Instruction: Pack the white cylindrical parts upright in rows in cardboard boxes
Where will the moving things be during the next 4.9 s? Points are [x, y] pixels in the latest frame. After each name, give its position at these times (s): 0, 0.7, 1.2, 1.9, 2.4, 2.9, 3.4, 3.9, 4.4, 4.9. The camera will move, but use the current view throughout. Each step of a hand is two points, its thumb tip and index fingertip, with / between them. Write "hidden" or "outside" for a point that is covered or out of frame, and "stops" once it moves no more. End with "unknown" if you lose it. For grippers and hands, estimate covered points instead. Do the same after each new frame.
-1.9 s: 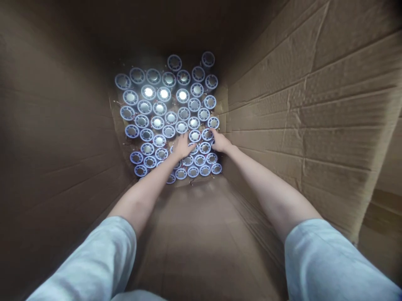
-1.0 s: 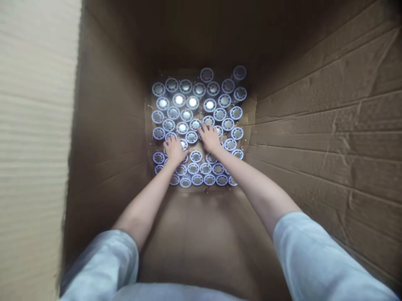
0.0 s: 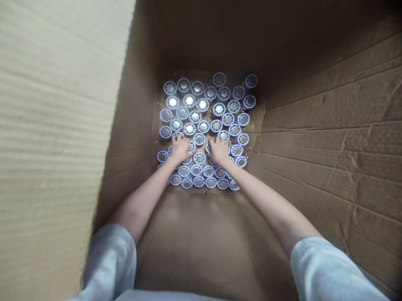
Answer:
white cylindrical part: [166, 132] [166, 132] [165, 132] [165, 144] [163, 143] hidden hidden hidden hidden hidden
left hand: [193, 153]/[192, 142] [190, 151]/[191, 138] [171, 138]/[162, 126] [170, 146]/[165, 137] [183, 139]/[178, 130] [181, 129]/[165, 118] [171, 131]/[163, 128] [173, 133]/[163, 128] [216, 137]/[221, 124] [211, 142]/[219, 127]
right hand: [209, 153]/[210, 142] [199, 151]/[195, 139] [193, 153]/[194, 140] [181, 145]/[177, 136] [188, 136]/[184, 126] [208, 135]/[201, 124] [207, 140]/[200, 129] [222, 136]/[221, 128] [227, 142]/[221, 134] [233, 139]/[235, 122]

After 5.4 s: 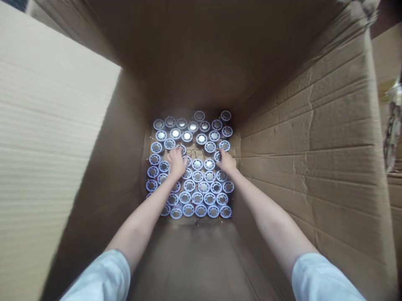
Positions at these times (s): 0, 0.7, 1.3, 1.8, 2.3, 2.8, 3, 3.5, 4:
left hand: [186, 156]/[183, 149] [188, 153]/[182, 144] [192, 155]/[188, 144] [202, 156]/[198, 145] [201, 158]/[202, 147] [206, 160]/[204, 145] [208, 162]/[204, 148] [181, 149]/[175, 141] [193, 160]/[196, 147]
right hand: [218, 162]/[218, 149] [227, 151]/[220, 141] [221, 152]/[226, 141] [223, 145]/[228, 138] [218, 154]/[224, 147] [214, 161]/[215, 155] [213, 166]/[212, 163] [209, 163]/[208, 162] [214, 153]/[207, 144]

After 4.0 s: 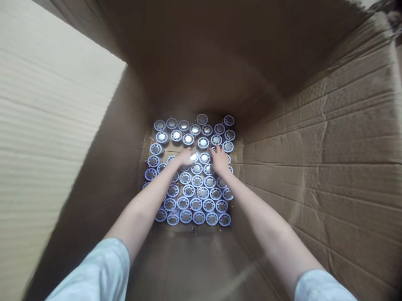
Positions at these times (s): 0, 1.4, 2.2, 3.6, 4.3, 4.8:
white cylindrical part: [203, 143] [203, 143] [203, 143] [205, 138] [154, 146] [158, 152]
left hand: [193, 164]/[198, 151] [176, 157]/[181, 146] [164, 157]/[162, 150] [170, 162]/[167, 151] [166, 168]/[162, 158] [157, 158]/[153, 148]
right hand: [216, 158]/[209, 148] [188, 162]/[185, 149] [188, 161]/[186, 152] [201, 142]/[199, 134] [152, 152]/[148, 140] [155, 152]/[154, 145]

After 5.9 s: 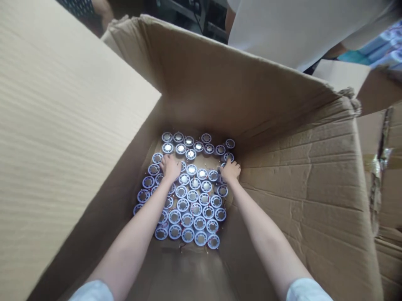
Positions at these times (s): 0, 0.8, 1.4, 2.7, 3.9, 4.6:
white cylindrical part: [167, 137] [167, 137] [167, 137] [167, 137] [167, 137] [165, 147]
white cylindrical part: [209, 149] [209, 149] [209, 149] [194, 158] stops
white cylindrical part: [220, 150] [220, 150] [217, 164] hidden hidden hidden
white cylindrical part: [229, 157] [229, 157] [229, 157] [229, 157] [220, 153] hidden
white cylindrical part: [191, 155] [201, 157] [207, 162] hidden hidden hidden
left hand: [179, 161]/[172, 155] [201, 163]/[203, 151] [203, 169]/[209, 159] [186, 159]/[184, 151] [174, 149]/[170, 144] [166, 152]/[168, 143]
right hand: [221, 167]/[228, 162] [219, 156]/[218, 145] [217, 167]/[215, 158] [190, 162]/[192, 153] [217, 153]/[220, 147] [205, 144]/[203, 136]

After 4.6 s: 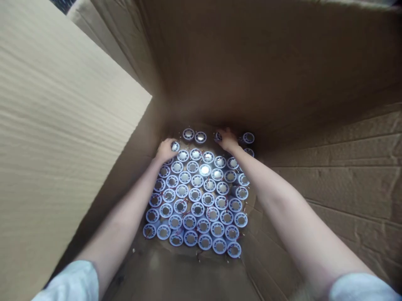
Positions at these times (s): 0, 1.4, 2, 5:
white cylindrical part: [188, 134] [190, 134] [200, 143] hidden
white cylindrical part: [200, 136] [210, 144] [212, 147] hidden
white cylindrical part: [219, 136] [236, 148] [236, 148] hidden
left hand: [176, 152]/[177, 141] [192, 140]/[192, 129] [202, 151]/[201, 136] unknown
right hand: [218, 140]/[216, 131] [208, 145]/[209, 139] unknown

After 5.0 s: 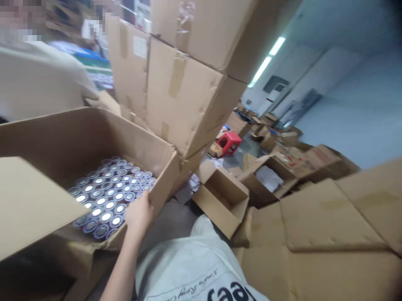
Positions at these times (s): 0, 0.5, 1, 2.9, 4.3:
large open cardboard box: [100, 184] [126, 173] [143, 171] [151, 218] [145, 211]

